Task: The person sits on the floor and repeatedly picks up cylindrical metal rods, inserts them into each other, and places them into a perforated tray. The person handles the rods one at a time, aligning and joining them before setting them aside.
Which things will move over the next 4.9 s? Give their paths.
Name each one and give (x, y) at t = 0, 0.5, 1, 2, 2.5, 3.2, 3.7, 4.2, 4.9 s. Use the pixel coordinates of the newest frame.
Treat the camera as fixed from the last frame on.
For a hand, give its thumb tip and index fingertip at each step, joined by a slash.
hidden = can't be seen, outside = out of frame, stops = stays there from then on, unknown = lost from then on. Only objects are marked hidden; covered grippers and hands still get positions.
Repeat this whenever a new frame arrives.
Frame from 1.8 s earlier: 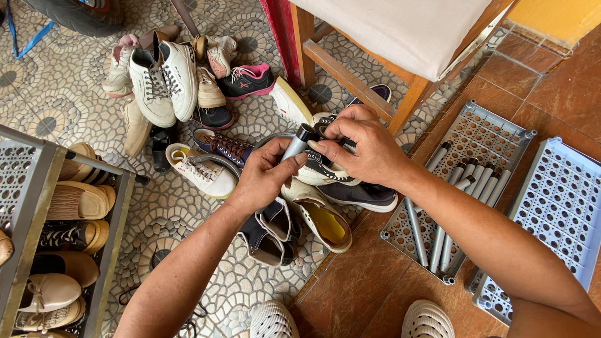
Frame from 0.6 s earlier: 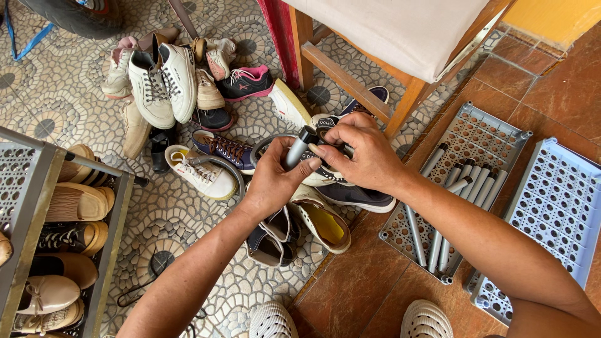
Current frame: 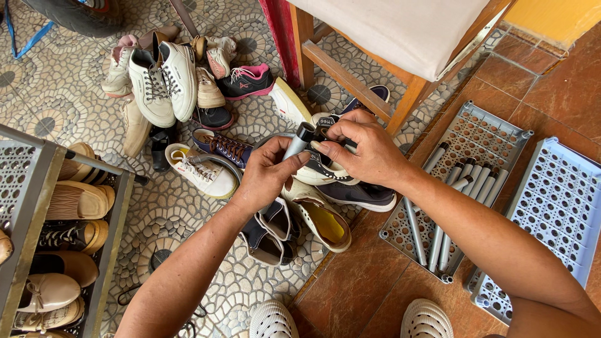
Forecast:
gray metal rod with black taped end: (297, 146) (294, 153) (299, 152) (300, 153) (296, 153) (301, 156) (286, 177) (285, 176) (296, 156)
left hand: (305, 157)/(302, 153) (310, 169)/(295, 154) (308, 161)/(313, 151) (310, 162)/(314, 155) (309, 167)/(301, 160) (316, 167)/(306, 159) (310, 159)/(309, 161) (307, 156)/(306, 159) (311, 160)/(300, 156)

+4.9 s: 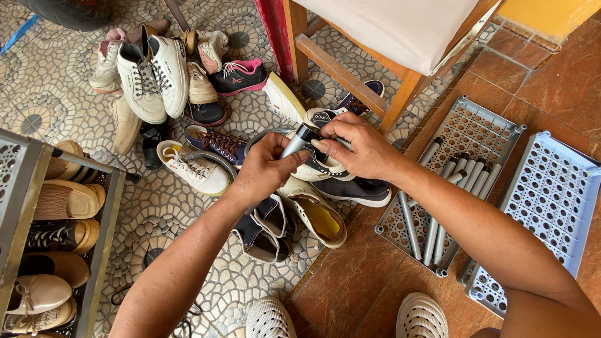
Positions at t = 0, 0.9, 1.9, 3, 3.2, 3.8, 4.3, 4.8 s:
gray metal rod with black taped end: (289, 152) (280, 173) (281, 174) (279, 179) (280, 180) (302, 196) (315, 164) (300, 150)
left hand: (305, 156)/(294, 152) (295, 145)/(304, 153) (296, 147)/(305, 157) (295, 148)/(304, 146) (295, 148)/(303, 146) (300, 145)/(309, 154) (315, 143)/(315, 156) (319, 161)/(306, 147)
right hand: (320, 148)/(323, 137) (320, 150)/(322, 140) (322, 150)/(325, 140) (324, 149)/(326, 139) (323, 150)/(324, 141) (324, 161)/(324, 151) (329, 148)/(330, 140) (321, 145)/(323, 134)

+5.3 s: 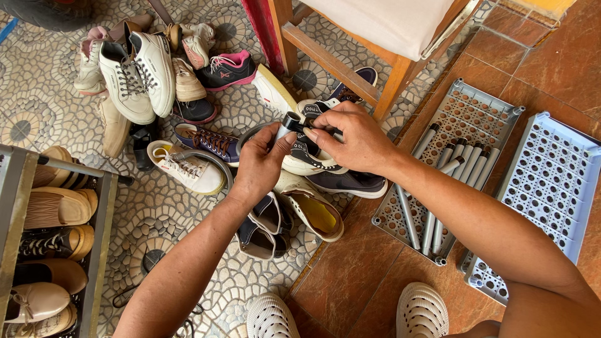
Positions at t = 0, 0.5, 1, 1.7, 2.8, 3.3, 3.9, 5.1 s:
gray metal rod with black taped end: (284, 136) (284, 150) (276, 171) (277, 174) (286, 152) (328, 160) (269, 181) (258, 175)
left hand: (293, 137)/(292, 127) (286, 136)/(293, 138) (277, 131)/(293, 153) (283, 131)/(293, 136) (301, 137)/(288, 132) (342, 151)/(326, 135) (284, 132)/(288, 149) (278, 134)/(275, 148)
right hand: (311, 138)/(317, 129) (309, 139)/(313, 129) (309, 145)/(313, 137) (310, 143)/(314, 136) (309, 144)/(314, 138) (321, 151)/(324, 125) (325, 138)/(326, 143) (324, 137)/(326, 144)

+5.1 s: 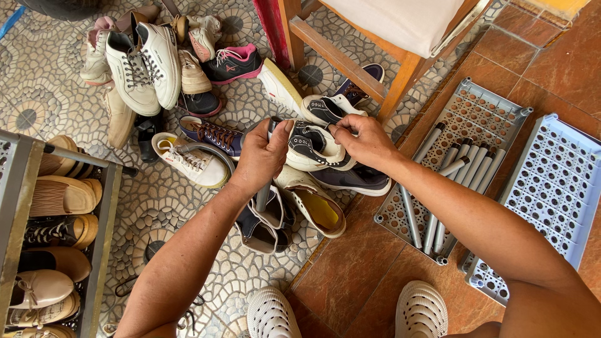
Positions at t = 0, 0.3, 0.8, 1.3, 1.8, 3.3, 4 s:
gray metal rod with black taped end: (268, 166) (279, 140) (316, 156) (319, 159) (334, 135) (480, 185) (502, 202)
roll of black tape: (349, 132) hidden hidden hidden hidden (483, 206) (504, 220)
gray metal rod with black taped end: (449, 169) (449, 169) (449, 169) (449, 169) (449, 169) (420, 186) (415, 175)
left hand: (288, 126)/(285, 140) (303, 141)/(292, 141) (339, 163)/(329, 137) (342, 161)/(335, 135) (350, 134)/(342, 123) (398, 209)/(393, 198) (404, 197)/(393, 194)
right hand: (333, 131)/(335, 138) (323, 149)/(331, 151) (317, 169)/(323, 154) (322, 155)/(329, 143) (329, 164)/(336, 152) (466, 184)/(474, 197) (488, 197)/(492, 211)

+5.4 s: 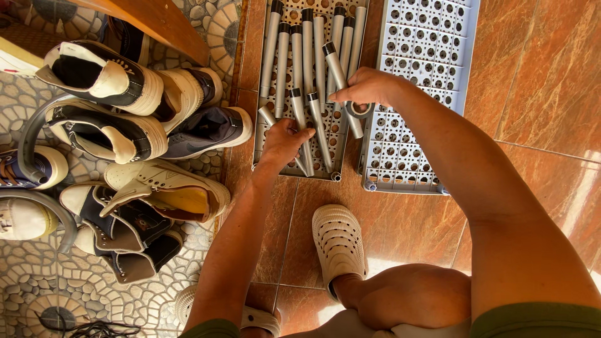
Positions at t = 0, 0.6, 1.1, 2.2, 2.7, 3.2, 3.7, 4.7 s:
gray metal rod with black taped end: (343, 90) (310, 122) (333, 60) (318, 60) hidden hidden hidden hidden
roll of black tape: (359, 106) (326, 142) (343, 84) (341, 78) (304, 93) (301, 97) (300, 95) (306, 107)
plain gray metal rod: (285, 141) (285, 141) (289, 144) (266, 139) (250, 143) (229, 118) (222, 115) (211, 122)
gray metal rod with black taped end: (302, 131) (287, 119) (301, 103) stops
left hand: (311, 131)/(302, 134) (294, 118)/(286, 120) (280, 78)/(277, 86) (289, 145)/(285, 131) (272, 143)/(271, 119) (256, 127)/(247, 111) (254, 123)/(245, 105) (238, 115)/(226, 109)
right hand: (332, 101)/(345, 108) (307, 134)/(316, 133) (317, 69)/(330, 71) (311, 61)/(335, 68) (265, 98)/(270, 98) (274, 108)/(265, 90) (275, 109)/(256, 84) (284, 140)/(252, 112)

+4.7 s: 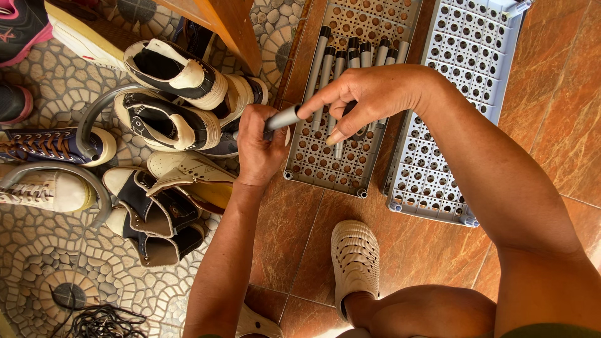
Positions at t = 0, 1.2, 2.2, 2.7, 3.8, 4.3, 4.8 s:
roll of black tape: (355, 120) (411, 76) (360, 128) (409, 41) (399, 116) (397, 96) (378, 81)
plain gray metal rod: (280, 120) (315, 155) (274, 108) (268, 121) (299, 148) (303, 148) (313, 152)
plain gray metal rod: (400, 56) (391, 93) (290, 129) (284, 120) (311, 146) (316, 146) (323, 148)
left hand: (284, 121)/(276, 114) (334, 145)/(328, 150) (307, 116)/(303, 98) (294, 105)/(293, 101) (319, 135)/(314, 133) (323, 134)/(318, 135) (332, 139)/(330, 141)
right hand: (333, 147)/(303, 120) (391, 62)/(401, 58) (323, 154)/(310, 124) outside/(394, 17) (377, 103)/(395, 114) (376, 78)/(389, 89) (361, 75)/(373, 75)

